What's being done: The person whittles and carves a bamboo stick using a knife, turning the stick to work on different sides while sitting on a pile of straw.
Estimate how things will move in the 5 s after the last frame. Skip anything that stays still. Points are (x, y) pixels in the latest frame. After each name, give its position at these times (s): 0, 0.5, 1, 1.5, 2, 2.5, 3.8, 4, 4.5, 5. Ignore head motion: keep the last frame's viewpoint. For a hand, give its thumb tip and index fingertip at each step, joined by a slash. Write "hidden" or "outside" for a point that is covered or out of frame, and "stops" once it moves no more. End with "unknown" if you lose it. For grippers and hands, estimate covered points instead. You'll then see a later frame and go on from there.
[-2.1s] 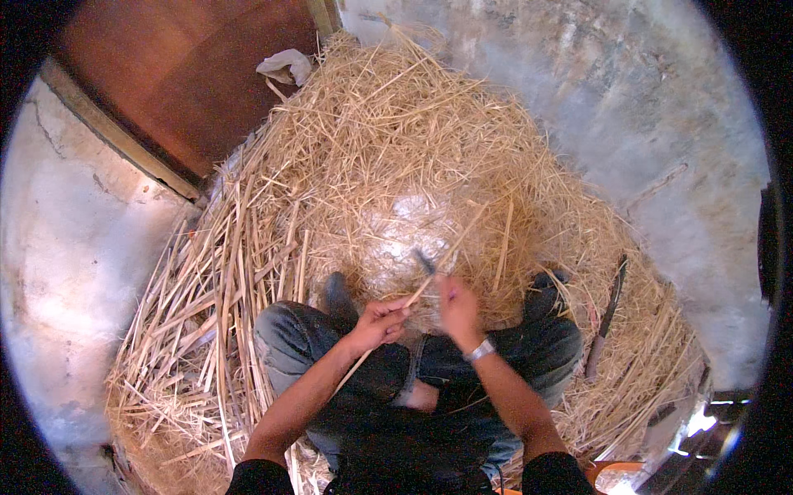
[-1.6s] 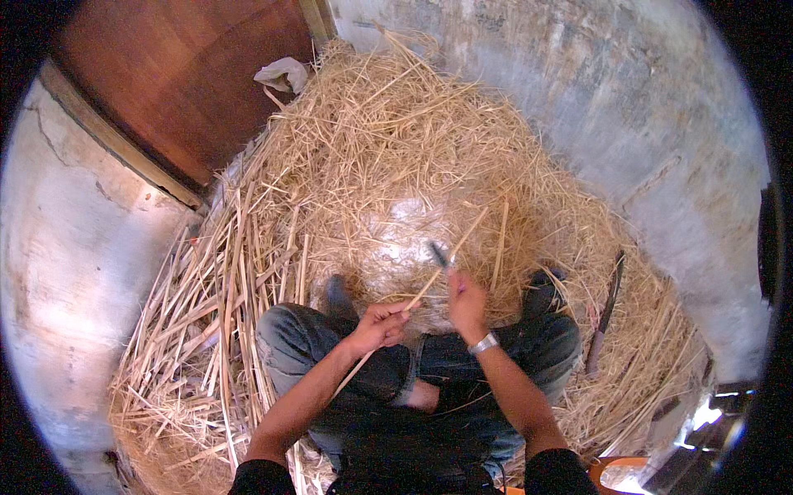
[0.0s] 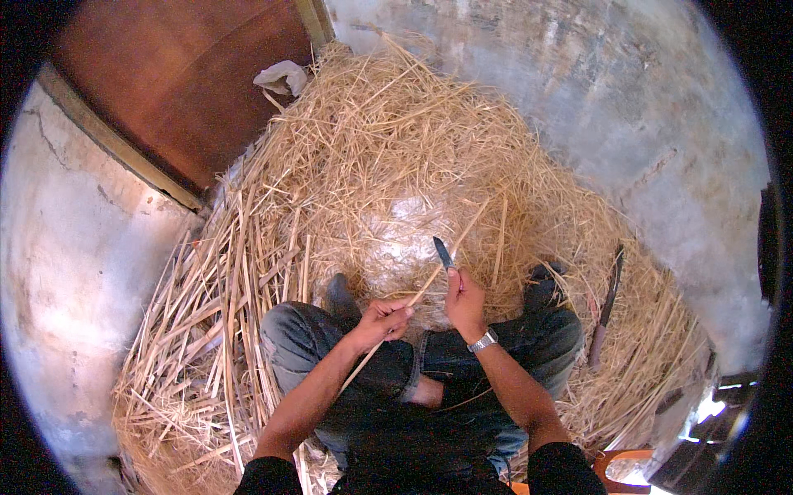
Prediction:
thin bamboo stick: (413, 302) (413, 301) (412, 307) (403, 299) (413, 295) (407, 287) (392, 283) (405, 285) (388, 297) (386, 293)
small knife with pink handle: (450, 265) (419, 294) (438, 288) (433, 312) (452, 243) (422, 271) (418, 302) (456, 230) (419, 257) (396, 283)
left hand: (409, 309)/(422, 300) (409, 312)/(421, 300) (416, 310)/(424, 313) (408, 303)/(416, 289) (410, 305)/(421, 288) (401, 303)/(414, 284) (388, 295)/(398, 277) (398, 306)/(409, 281) (391, 308)/(400, 282) (381, 307)/(395, 285)
right hand: (444, 278)/(448, 288) (421, 301)/(426, 306) (424, 300)/(431, 306) (420, 323)/(425, 323) (458, 252)/(462, 256) (440, 268)/(446, 276) (406, 313)/(413, 309) (461, 240)/(465, 252) (423, 272)/(434, 274) (409, 286)/(421, 289)

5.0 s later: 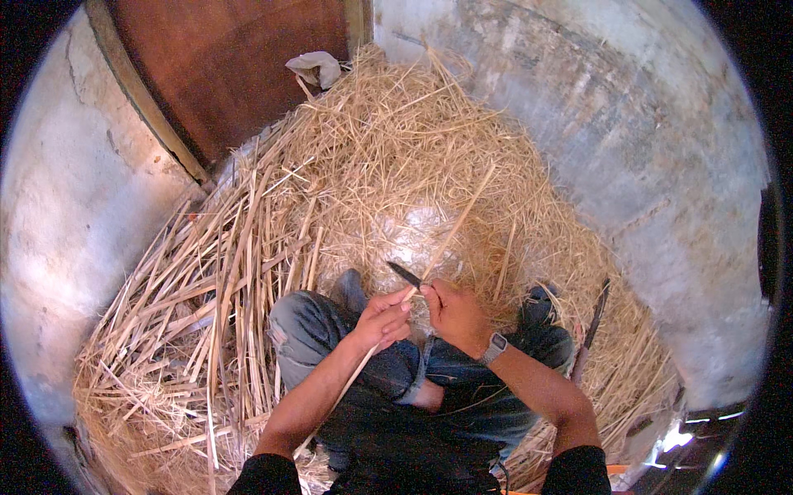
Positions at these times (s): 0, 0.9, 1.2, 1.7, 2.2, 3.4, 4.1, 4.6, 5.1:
thin bamboo stick: (411, 292) (406, 301) (413, 304) (410, 295) (422, 315) (400, 326) (408, 332) (412, 343) (407, 329)
small knife with pink handle: (419, 283) (477, 249) (447, 288) (441, 291) (501, 233) (431, 311) (511, 254) (525, 220) (475, 244)
left hand: (406, 305)/(419, 286) (378, 293)/(425, 291) (377, 282)/(432, 291) (407, 294)/(424, 286) (420, 324)/(435, 311) (413, 312)/(427, 292) (425, 321)/(441, 298) (432, 329)/(445, 305) (415, 326)/(429, 306)
right hand: (433, 288)/(441, 293) (466, 269)/(470, 276) (431, 299)/(442, 299) (418, 312)/(431, 301) (480, 233)/(485, 251) (432, 318)/(444, 318) (506, 255)/(505, 257) (513, 221)/(508, 224) (481, 253)/(483, 259)

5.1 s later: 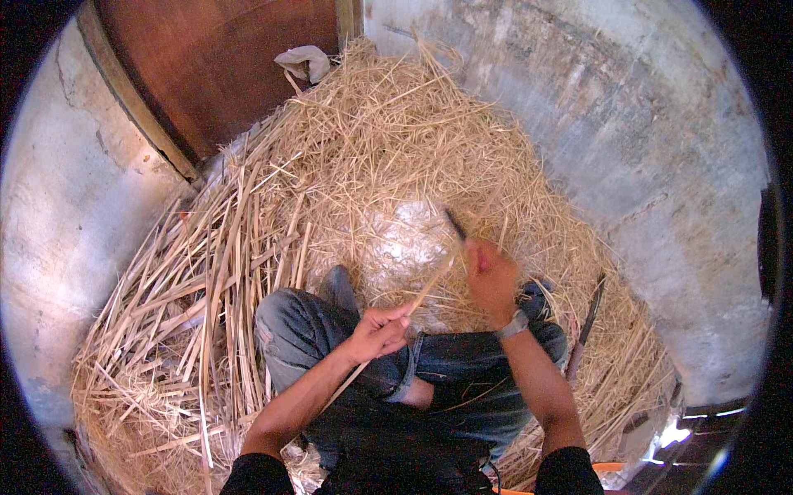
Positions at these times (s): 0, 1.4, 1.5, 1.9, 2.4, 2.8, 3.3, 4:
thin bamboo stick: (396, 327) (385, 341) (388, 341) (418, 324) (415, 324) (417, 323) (417, 314) (415, 309)
small knife with pink handle: (466, 239) (448, 289) (474, 297) (451, 298) (442, 310) (435, 315) (478, 260) (476, 246)
left hand: (404, 323)/(419, 303) (411, 312)/(418, 302) (412, 315)/(418, 303) (421, 333)/(425, 311) (422, 332)/(427, 317) (421, 331)/(429, 319) (416, 325)/(427, 313) (413, 320)/(422, 306)
right hand: (472, 248)/(475, 255) (446, 295)/(447, 291) (467, 296)/(460, 294) (438, 302)/(443, 299) (429, 316)/(431, 304) (426, 320)/(428, 314) (482, 269)/(480, 273) (470, 264)/(470, 269)

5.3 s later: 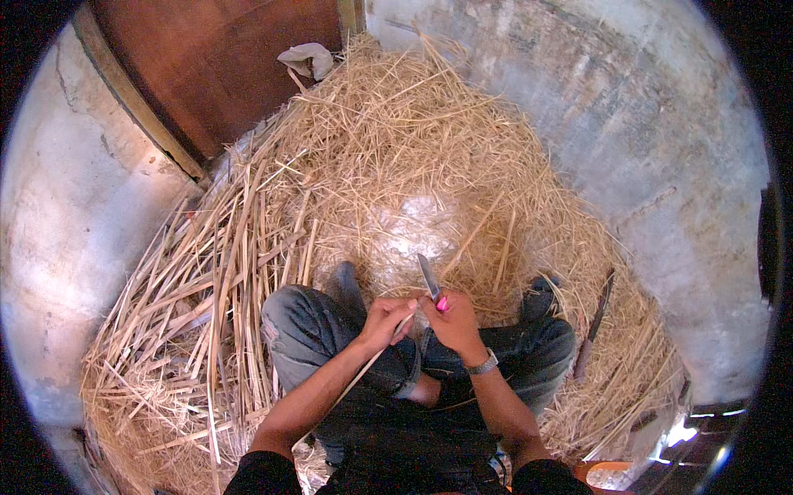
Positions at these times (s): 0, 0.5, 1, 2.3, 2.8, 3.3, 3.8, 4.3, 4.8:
thin bamboo stick: (411, 314) (409, 306) (410, 308) (411, 292) (406, 304) (406, 303) (417, 323) (408, 305) (393, 302)
small knife with pink handle: (436, 293) (467, 269) (469, 233) (457, 282) (421, 297) (443, 286) (454, 300) (467, 279) (415, 292)
left hand: (413, 304)/(420, 313) (415, 305)/(424, 285) (416, 315)/(427, 293) (383, 291)/(419, 283) (388, 289)/(416, 289) (413, 307)/(419, 285) (429, 326)/(438, 301) (411, 308)/(423, 285) (395, 301)/(408, 281)
right hand: (421, 300)/(426, 306) (464, 282)/(462, 271) (479, 251)/(472, 224) (447, 288)/(446, 274) (410, 305)/(419, 309) (444, 291)/(437, 300) (440, 307)/(446, 303) (474, 283)/(464, 292) (413, 295)/(427, 297)

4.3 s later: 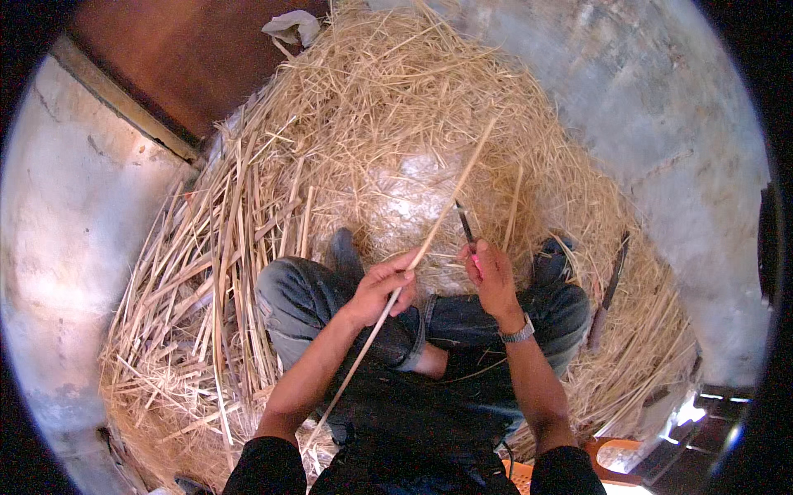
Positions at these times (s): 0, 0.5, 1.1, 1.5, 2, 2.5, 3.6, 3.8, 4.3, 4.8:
thin bamboo stick: (408, 271) (391, 269) (413, 286) (381, 298) (375, 305) (367, 296) (376, 290) (373, 298) (375, 296) (378, 303)
small knife with pink handle: (471, 241) (414, 257) (538, 151) (438, 231) (406, 261) (561, 125) (456, 208) (427, 183) (391, 245) (392, 250)
left hand: (411, 274)/(423, 249) (392, 268)/(406, 246) (413, 296)/(434, 268) (395, 273)/(417, 256) (393, 271)/(410, 249) (380, 271)/(396, 247) (391, 267)/(409, 246) (392, 271)/(409, 249) (396, 264)/(406, 239) (401, 274)/(413, 251)
right hand: (478, 246)/(469, 255) (412, 261)/(428, 262) (531, 154)/(531, 159) (419, 226)/(431, 229) (404, 272)/(426, 262) (554, 126)/(561, 128) (453, 212)/(453, 211) (443, 202)/(432, 168) (421, 260)/(395, 236) (409, 263)/(388, 231)

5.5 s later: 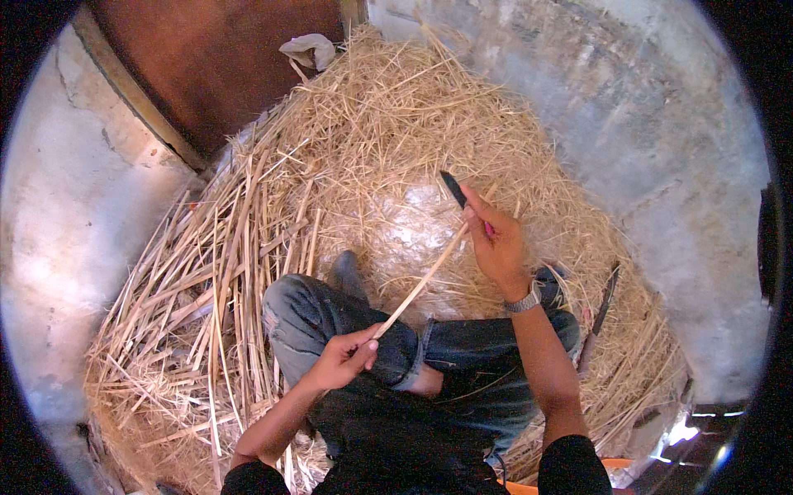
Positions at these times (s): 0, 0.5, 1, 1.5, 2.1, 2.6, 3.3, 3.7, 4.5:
thin bamboo stick: (375, 337) (370, 326) (369, 336) (396, 350) (394, 322) (346, 329) (345, 325) (344, 326) (350, 329)
small knife with pink handle: (466, 205) (399, 297) (416, 277) (456, 279) (500, 246) (410, 222) (370, 284) (353, 305) (375, 343)
left hand: (378, 345)/(386, 320) (373, 334)/(374, 318) (372, 340)/(378, 324) (392, 368)/(396, 347) (394, 347)/(398, 322) (350, 338)/(354, 328) (354, 325)/(357, 311) (353, 328)/(357, 312) (363, 319)/(362, 307)
right hand: (467, 219)/(465, 189) (403, 309)/(390, 285) (432, 295)/(412, 275) (468, 305)/(459, 273) (508, 262)/(514, 222) (415, 227)/(408, 204) (386, 287)/(375, 264) (364, 315)/(354, 290) (366, 354)/(381, 351)

